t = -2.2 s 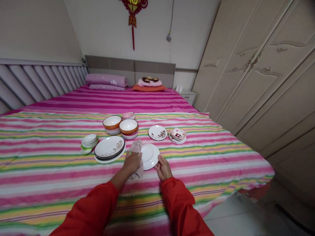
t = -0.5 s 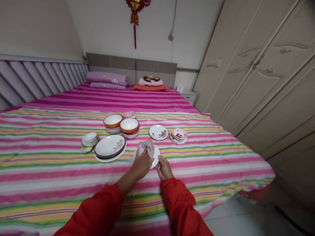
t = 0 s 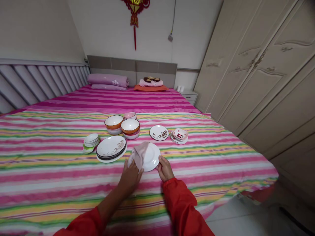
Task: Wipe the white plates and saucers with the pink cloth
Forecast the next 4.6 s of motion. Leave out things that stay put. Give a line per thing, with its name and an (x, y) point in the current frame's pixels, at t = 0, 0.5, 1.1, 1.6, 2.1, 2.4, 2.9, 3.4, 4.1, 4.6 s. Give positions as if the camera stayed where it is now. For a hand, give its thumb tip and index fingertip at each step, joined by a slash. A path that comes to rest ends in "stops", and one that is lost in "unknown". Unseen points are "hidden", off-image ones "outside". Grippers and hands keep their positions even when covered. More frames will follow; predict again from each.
pink cloth: (139, 153) (148, 151) (138, 147) (138, 159) (150, 151) (148, 144) (136, 152) (146, 154) (141, 156) (140, 149)
left hand: (143, 169)/(143, 161) (159, 162)/(159, 155) (142, 154)/(141, 149) (141, 178)/(140, 169) (159, 164)/(160, 156) (154, 149)/(154, 147) (137, 165)/(136, 159) (155, 167)/(156, 159) (147, 171)/(149, 165) (146, 158)/(146, 151)

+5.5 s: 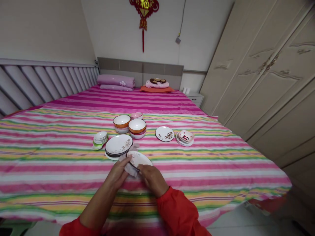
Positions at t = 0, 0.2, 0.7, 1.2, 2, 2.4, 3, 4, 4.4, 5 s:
pink cloth: (130, 168) (130, 172) (132, 157) (143, 159) (137, 158) (148, 156) (138, 150) (135, 166) (135, 169) (135, 170)
white floral plate with dark rim: (139, 161) (139, 164) (148, 163) (151, 161) (150, 161) (150, 158) (150, 160) (157, 149) (164, 136) (165, 134)
left hand: (132, 155)/(135, 151) (133, 162)/(134, 157) (138, 160)/(138, 156) (153, 174)/(151, 176) (146, 175)/(147, 168) (160, 173)/(163, 167) (146, 161)/(146, 154) (120, 164)/(126, 157) stops

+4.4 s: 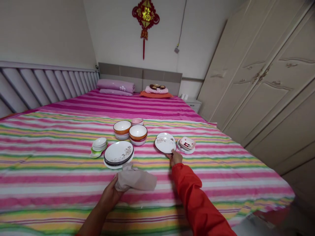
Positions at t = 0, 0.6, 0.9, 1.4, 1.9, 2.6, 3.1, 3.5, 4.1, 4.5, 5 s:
pink cloth: (135, 178) (136, 180) (136, 180) (128, 180) (129, 179) (133, 179) (134, 174) (147, 169) (135, 161) (133, 176) (143, 159)
white floral plate with dark rim: (119, 151) (119, 151) (119, 151) (119, 152) (124, 153) (149, 165) (150, 166) (151, 164) (151, 166) stops
left hand: (120, 174)/(126, 166) (119, 174)/(126, 167) (120, 173)/(128, 166) (120, 172)/(128, 167) (120, 173)/(127, 167) (118, 174)/(125, 166) (127, 166)/(131, 162) (157, 182)/(161, 179) (146, 168)/(145, 163) (147, 186)/(148, 184) (154, 165)/(152, 166)
right hand: (171, 148)/(173, 150) (168, 147)/(172, 149) (156, 146)/(158, 151) (127, 153)/(131, 156) (133, 152)/(135, 155) (157, 166)/(157, 167) (158, 166)/(157, 167) (161, 165)/(157, 169) stops

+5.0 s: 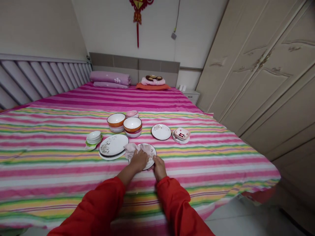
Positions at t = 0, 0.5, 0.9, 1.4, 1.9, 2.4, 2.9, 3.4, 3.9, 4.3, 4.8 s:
pink cloth: (137, 150) (124, 161) (138, 159) (127, 155) (139, 156) (130, 151) (138, 154) (129, 162) (135, 151) (139, 158) (130, 153)
left hand: (149, 156)/(147, 156) (136, 167)/(136, 162) (149, 167)/(151, 165) (140, 160)/(140, 156) (151, 164)/(152, 163) (142, 156)/(142, 153) (149, 158)/(149, 158) (139, 173)/(142, 168) (145, 155)/(144, 156) (150, 167)/(152, 165) (139, 160)/(139, 159)

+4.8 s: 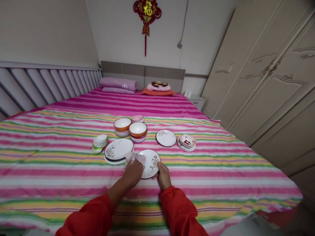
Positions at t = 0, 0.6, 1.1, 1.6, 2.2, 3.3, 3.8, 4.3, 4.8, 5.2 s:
pink cloth: (134, 158) (142, 167) (136, 158) (142, 168) (134, 176) (133, 187) (130, 188) (127, 188) (139, 160) (152, 154)
white floral plate with dark rim: (148, 164) (148, 162) (149, 164) (148, 163) (147, 164) (145, 167) (143, 171) (141, 167) (148, 161) (158, 161)
left hand: (143, 166)/(144, 164) (151, 177)/(153, 176) (146, 164)/(145, 164) (151, 177)/(153, 176) (128, 164)/(134, 162) (133, 167)/(133, 166) (131, 172)/(131, 171) (129, 167)/(129, 168) (144, 168)/(145, 157) (161, 162)/(166, 156)
right hand: (158, 161)/(155, 166) (158, 161)/(155, 167) (159, 161)/(155, 167) (158, 162)/(156, 168) (158, 162)/(157, 168) (158, 163)/(156, 168) (154, 165)/(153, 160) (135, 188)/(131, 175) (150, 168)/(148, 161) (165, 160)/(164, 154)

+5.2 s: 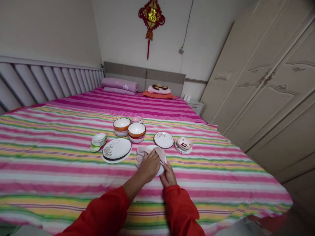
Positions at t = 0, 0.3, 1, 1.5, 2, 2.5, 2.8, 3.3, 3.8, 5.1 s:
pink cloth: (149, 154) (145, 153) (149, 169) (147, 154) (142, 161) (144, 158) (138, 159) (148, 158) (139, 160) (142, 155)
left hand: (157, 163)/(163, 157) (150, 157)/(153, 155) (155, 183)/(161, 174) (158, 155)/(162, 151) (144, 171)/(149, 164) (157, 163)/(158, 158) (147, 168)/(147, 163) (162, 169)/(163, 163) (143, 166)/(145, 160) (152, 153)/(153, 152)

